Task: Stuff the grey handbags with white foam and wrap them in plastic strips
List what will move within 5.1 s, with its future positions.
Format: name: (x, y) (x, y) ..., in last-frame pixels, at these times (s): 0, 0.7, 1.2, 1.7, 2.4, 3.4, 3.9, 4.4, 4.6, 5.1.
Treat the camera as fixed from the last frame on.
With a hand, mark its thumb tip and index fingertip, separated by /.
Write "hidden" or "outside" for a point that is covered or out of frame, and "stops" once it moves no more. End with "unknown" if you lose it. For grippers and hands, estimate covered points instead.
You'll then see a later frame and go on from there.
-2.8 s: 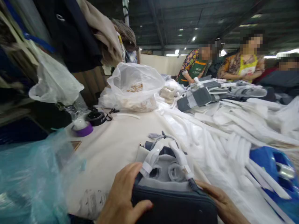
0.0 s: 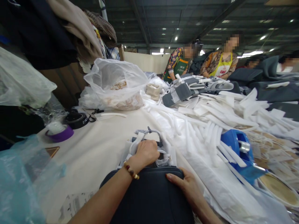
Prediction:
left hand: (156, 152)/(154, 153) (133, 153)/(127, 161) (130, 174)/(127, 173) (127, 178)/(126, 178) (133, 169)/(128, 176) (134, 155)/(129, 165) (131, 182)/(130, 169) (136, 158)/(130, 158) (136, 152)/(132, 153) unknown
right hand: (168, 174)/(169, 176) (168, 176)/(169, 179) (168, 175)/(168, 176) (169, 171)/(171, 170) (169, 170)/(172, 172) (169, 171)/(173, 174) (170, 170)/(173, 173) (170, 171)/(173, 174) (171, 170)/(173, 174) (170, 172)/(175, 172)

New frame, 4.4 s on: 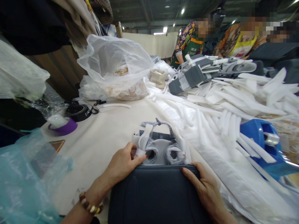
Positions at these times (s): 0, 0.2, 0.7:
left hand: (145, 154)/(138, 153) (144, 146)/(139, 147) unknown

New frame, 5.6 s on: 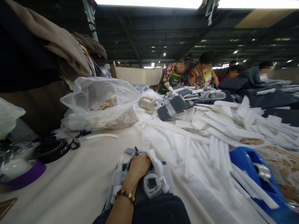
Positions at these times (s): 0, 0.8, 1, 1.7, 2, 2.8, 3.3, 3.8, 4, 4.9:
dark grey handbag: (143, 202) outside stops
translucent plastic strip: hidden hidden hidden (148, 162) (138, 162) (138, 155) (140, 155) (155, 171) (165, 187) outside
left hand: (149, 159)/(149, 163) (144, 159)/(149, 146) (145, 160)/(151, 160) (141, 156)/(142, 165) (128, 148)/(132, 156) (132, 148)/(138, 159) (139, 163)/(143, 162) (143, 184)/(147, 178) (153, 206)/(155, 205) outside

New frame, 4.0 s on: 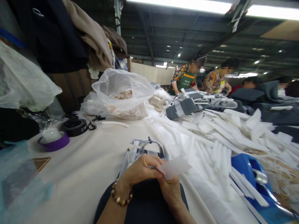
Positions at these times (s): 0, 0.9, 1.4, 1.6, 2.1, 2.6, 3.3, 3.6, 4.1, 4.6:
translucent plastic strip: (173, 168) (151, 202) (150, 201) (151, 200) (153, 207) (151, 208) (150, 206) (148, 212) (147, 220) outside
left hand: (165, 176)/(166, 177) (147, 211)/(152, 202) (145, 215)/(153, 204) (147, 214)/(154, 205) (145, 222)/(155, 209) outside/(154, 211) outside/(151, 205) (136, 217)/(149, 198) (144, 222)/(153, 207) outside/(155, 205)
right hand: (155, 169)/(153, 163) (161, 176)/(154, 176) (171, 182)/(170, 185) (171, 184)/(170, 188) (174, 190)/(174, 194) outside outside outside outside outside

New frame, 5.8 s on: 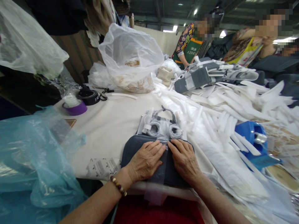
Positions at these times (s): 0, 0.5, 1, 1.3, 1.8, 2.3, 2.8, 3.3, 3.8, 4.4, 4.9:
translucent plastic strip: (160, 162) (160, 163) (158, 168) (158, 169) (159, 166) (159, 166) (160, 168) (160, 168) (161, 166) (162, 152) (162, 150)
left hand: (162, 160)/(167, 149) (162, 161)/(167, 149) (162, 162)/(167, 149) (162, 162)/(167, 149) (162, 169)/(166, 150) (157, 182)/(166, 152) (157, 182)/(166, 152) (158, 182)/(166, 151) (159, 183)/(166, 151) (154, 168)/(163, 154) (149, 160)/(161, 154)
right hand: (173, 148)/(166, 141) (176, 210)/(164, 197) (159, 213)/(147, 206) (163, 208)/(155, 210) (158, 204)/(152, 206) (158, 212)/(150, 213) (156, 220)/(148, 220) outside (160, 223)/outside (164, 149)/(164, 155) (164, 149)/(164, 157)

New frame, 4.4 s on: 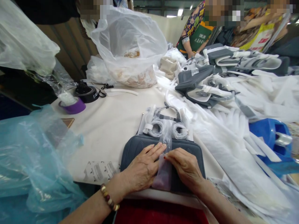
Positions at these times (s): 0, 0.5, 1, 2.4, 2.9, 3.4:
left hand: (155, 173)/(166, 158) (150, 166)/(163, 160) (161, 178)/(168, 169) unknown
right hand: (167, 155)/(166, 161) (167, 153)/(167, 162) (167, 153)/(167, 162) outside outside/(297, 189) (218, 207)/(223, 221)

